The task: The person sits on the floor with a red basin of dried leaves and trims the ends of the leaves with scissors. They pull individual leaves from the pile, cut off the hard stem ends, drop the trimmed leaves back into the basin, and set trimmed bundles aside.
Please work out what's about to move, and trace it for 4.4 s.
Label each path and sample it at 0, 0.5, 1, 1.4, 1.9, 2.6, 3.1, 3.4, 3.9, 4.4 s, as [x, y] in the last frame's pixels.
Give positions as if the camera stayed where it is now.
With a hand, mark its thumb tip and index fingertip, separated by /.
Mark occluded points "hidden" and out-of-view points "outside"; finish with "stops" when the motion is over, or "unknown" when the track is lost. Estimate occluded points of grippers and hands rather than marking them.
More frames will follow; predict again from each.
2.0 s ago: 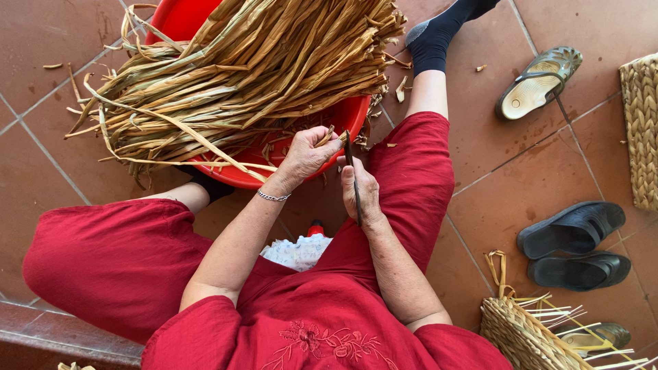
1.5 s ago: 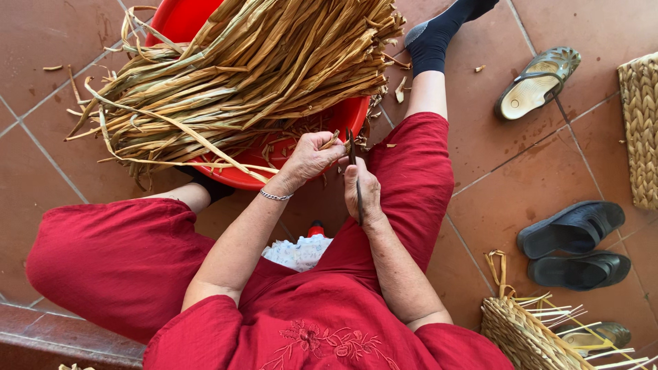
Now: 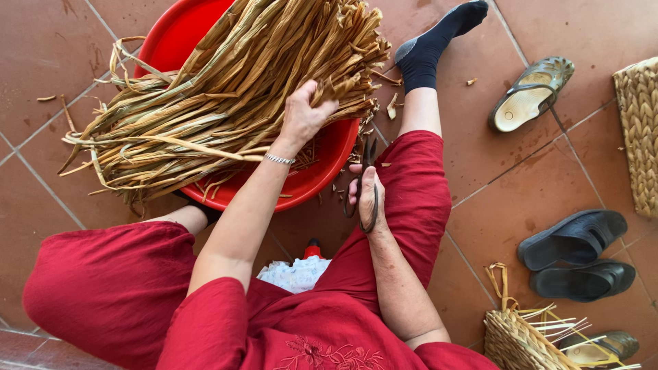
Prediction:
black metal scissors: [366, 179] [355, 184] [349, 187] [352, 187] [365, 183] [365, 175] [355, 179] [352, 185] stops
small bunch of dried leaves: [236, 156] [233, 187] [233, 187] [235, 189] [231, 186] [242, 136] [238, 168] [241, 179] stops
left hand: [338, 100]/[328, 98] [341, 166]/[339, 160] [337, 157]/[339, 155] [339, 157]/[343, 155] [339, 159]/[341, 159] [334, 48]/[323, 34] [337, 137]/[339, 134] [338, 156]/[339, 153] [338, 153]/[340, 150] [342, 157]/[347, 156]
right hand: [374, 166]/[351, 167] [346, 177]/[347, 168] [343, 182]/[344, 167] [345, 179]/[342, 181] [371, 168]/[352, 173] [373, 160]/[349, 168] [348, 173]/[346, 163] [342, 180]/[345, 168] [340, 181]/[342, 172] [342, 180]/[340, 173]

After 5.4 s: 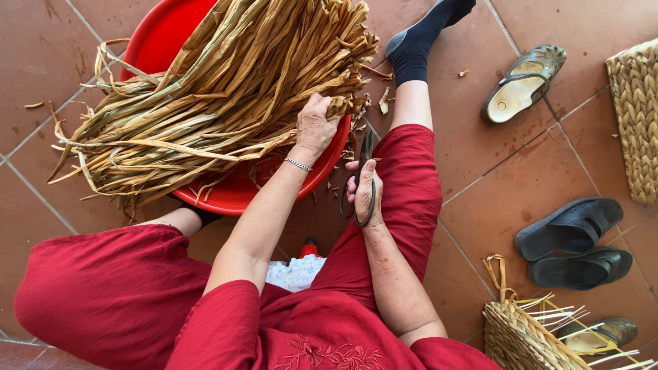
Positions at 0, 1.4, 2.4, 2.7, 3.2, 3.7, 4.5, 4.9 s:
black metal scissors: [363, 175] [342, 182] [340, 184] [342, 183] [363, 177] [362, 171] [343, 179] [345, 179]
small bunch of dried leaves: [242, 154] [232, 180] [232, 182] [232, 181] [229, 179] [244, 157] [235, 176] [237, 177]
left hand: [347, 108]/[343, 96] [330, 151]/[329, 149] [331, 157]/[331, 158] [333, 156]/[333, 158] [321, 137]/[319, 140] [346, 113]/[341, 99] [337, 149]/[333, 150] [335, 147]/[334, 148]
right hand: [374, 158]/[348, 165] [335, 173]/[337, 178] [335, 179]/[333, 171] [337, 177]/[335, 174] [381, 155]/[348, 161] [380, 150]/[347, 156] [337, 171]/[335, 167] [337, 172]/[336, 174]

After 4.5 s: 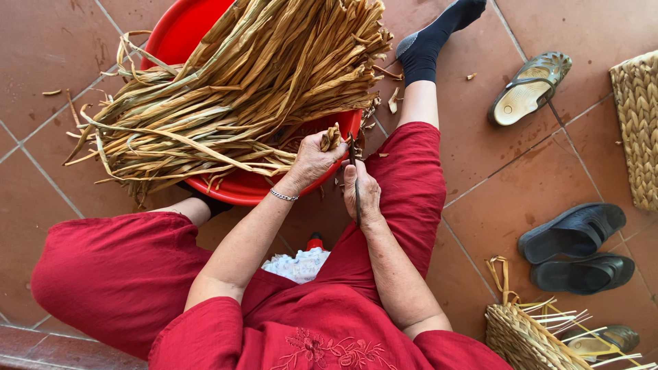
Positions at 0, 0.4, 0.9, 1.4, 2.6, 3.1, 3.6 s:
black metal scissors: [354, 173] [355, 172] [366, 170] [371, 166] [352, 176] [363, 172] [362, 166]
small bunch of dried leaves: [249, 165] [250, 167] [244, 165] [259, 133] [248, 164] [255, 162] [255, 165]
left hand: [348, 143]/[345, 144] [347, 141]/[346, 142] [339, 125]/[338, 126] [353, 74]/[346, 57] [344, 142]/[344, 144] [351, 154]/[346, 148] [350, 172]/[347, 129]
right hand: [349, 164]/[346, 161] [349, 165]/[346, 168] [377, 154]/[353, 164] [385, 150]/[355, 158] [344, 165]/[344, 166] [357, 154]/[348, 156] [336, 172]/[344, 151]

